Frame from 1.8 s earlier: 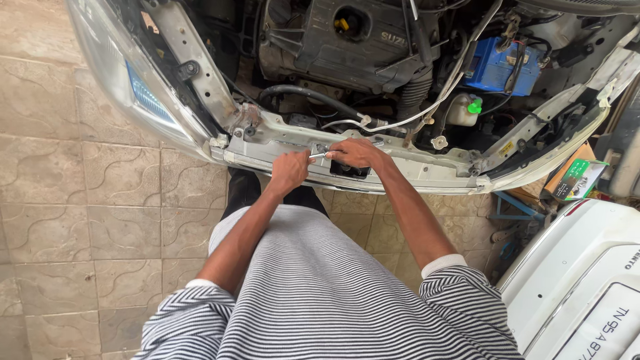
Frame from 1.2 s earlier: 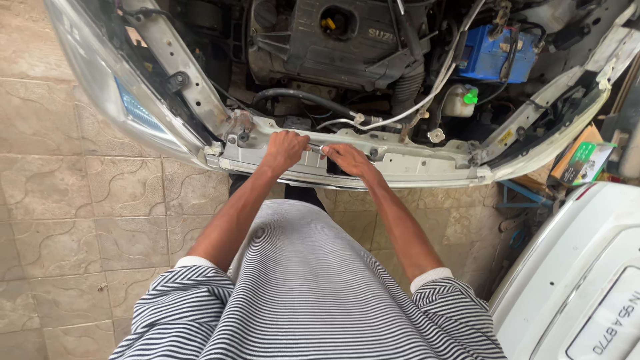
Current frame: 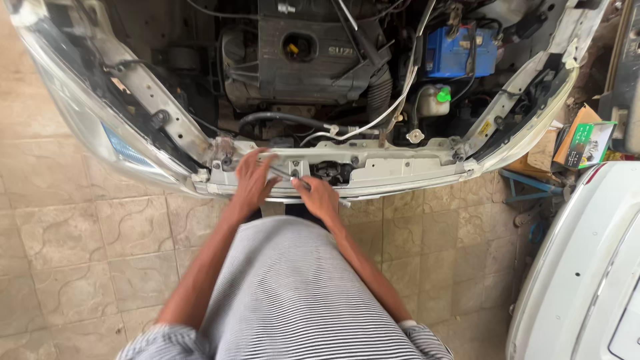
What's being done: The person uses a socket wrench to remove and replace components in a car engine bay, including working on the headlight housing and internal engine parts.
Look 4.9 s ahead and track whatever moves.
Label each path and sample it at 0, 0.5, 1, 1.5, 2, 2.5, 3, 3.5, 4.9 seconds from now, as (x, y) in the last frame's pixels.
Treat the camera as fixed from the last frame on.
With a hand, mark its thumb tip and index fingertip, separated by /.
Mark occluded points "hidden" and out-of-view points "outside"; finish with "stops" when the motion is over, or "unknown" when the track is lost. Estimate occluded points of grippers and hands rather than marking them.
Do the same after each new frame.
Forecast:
chrome sliding T-handle wrench: (289, 177) (269, 179) (248, 180) (235, 189) (236, 184) (234, 201) (243, 204) (251, 199) (125, 157)
small chrome socket: hidden (283, 170) (262, 194) (255, 198) (249, 202) (253, 202) (268, 203) (274, 201) (362, 199)
left hand: (280, 179)/(273, 162) (264, 168)/(278, 170) (248, 172)/(251, 178) (233, 187)/(234, 190) (236, 182)/(238, 185) (226, 185)/(251, 187) (235, 196)/(256, 189) (241, 184)/(262, 193) (98, 139)/(132, 145)
right hand: (294, 181)/(302, 189) (277, 200)/(277, 186) (252, 198)/(260, 206) (236, 203)/(244, 215) (239, 199)/(249, 212) (241, 206)/(249, 205) (256, 209)/(252, 195) (258, 207)/(258, 195) (363, 200)/(351, 203)

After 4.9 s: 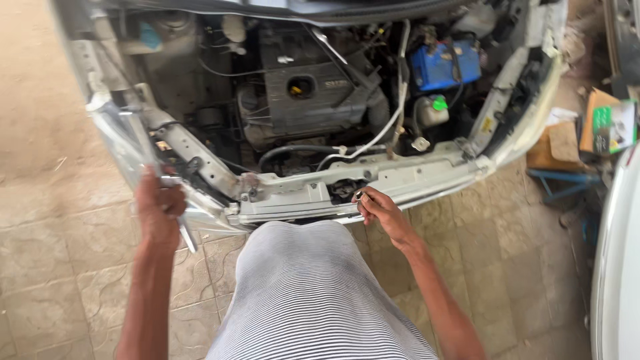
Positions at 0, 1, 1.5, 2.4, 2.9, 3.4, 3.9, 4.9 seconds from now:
chrome sliding T-handle wrench: (165, 183) (203, 246) (211, 257) (211, 254) (209, 259) (207, 262) (195, 269) (197, 275)
small chrome socket: (361, 196) (325, 171) (311, 156) (297, 182) (296, 185) (285, 197) (287, 197) (309, 154)
left hand: (145, 170)/(169, 174) (214, 231)/(215, 243) (218, 241)/(220, 257) (219, 237)/(219, 256) (217, 241)/(216, 263) (212, 242)/(212, 264) (195, 250)/(203, 263) (191, 257)/(205, 260)
right hand: (362, 196)/(353, 203) (318, 175)/(319, 168) (307, 160)/(307, 154) (288, 184)/(296, 188) (288, 179)/(297, 177) (280, 202)/(282, 193) (275, 201)/(281, 203) (305, 153)/(305, 151)

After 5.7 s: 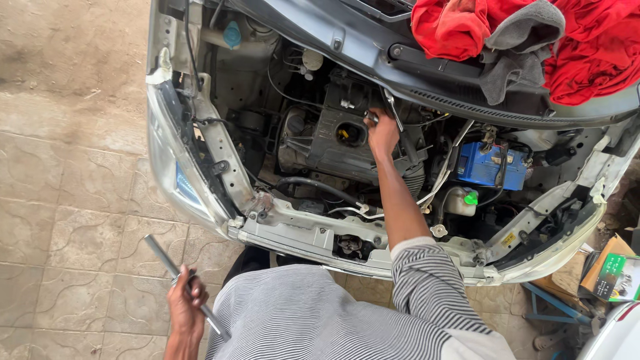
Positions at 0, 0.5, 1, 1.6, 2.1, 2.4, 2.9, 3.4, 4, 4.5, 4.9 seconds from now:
chrome sliding T-handle wrench: (187, 286) (182, 294) (203, 276) (292, 226) (328, 246) (327, 253) (328, 246) (335, 244) (327, 254) (375, 207) (391, 138)
left hand: (182, 267)/(194, 273) (173, 275)/(187, 281) (197, 261)/(211, 266) (283, 215)/(300, 220) (339, 248)/(338, 245) (342, 258)/(339, 251) (332, 237)/(335, 227) (327, 229)/(345, 230) (330, 232)/(353, 232) (292, 234)/(299, 229) (256, 253)/(266, 250)
right hand: (365, 120)/(372, 110) (369, 110)/(368, 100) (373, 127)/(374, 121) (300, 259)/(297, 247) (334, 264)/(334, 261) (333, 270)/(327, 271) (334, 263)/(324, 262) (336, 273)/(342, 254) (328, 274)/(311, 268) (375, 228)/(371, 230) (388, 162)/(393, 153)

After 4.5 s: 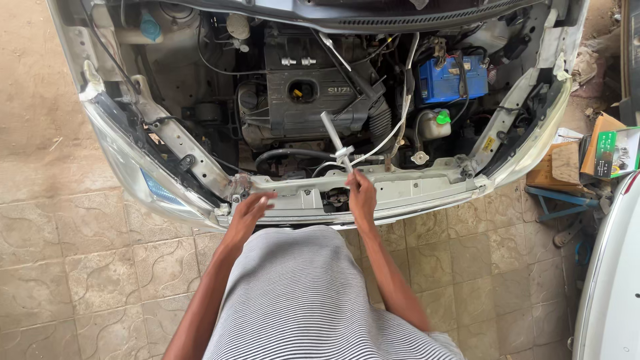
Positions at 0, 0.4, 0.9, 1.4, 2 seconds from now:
chrome sliding T-handle wrench: (342, 153) (338, 83) (323, 65) (320, 65) (324, 69)
left hand: (266, 199)/(274, 195) (237, 228)/(249, 225) (194, 258)/(207, 254) (211, 247)/(222, 246) (219, 231)/(229, 229)
right hand: (350, 173)/(348, 177) (344, 108)/(346, 97) (334, 88)/(334, 75) (329, 87)/(334, 79) (356, 130)/(366, 124)

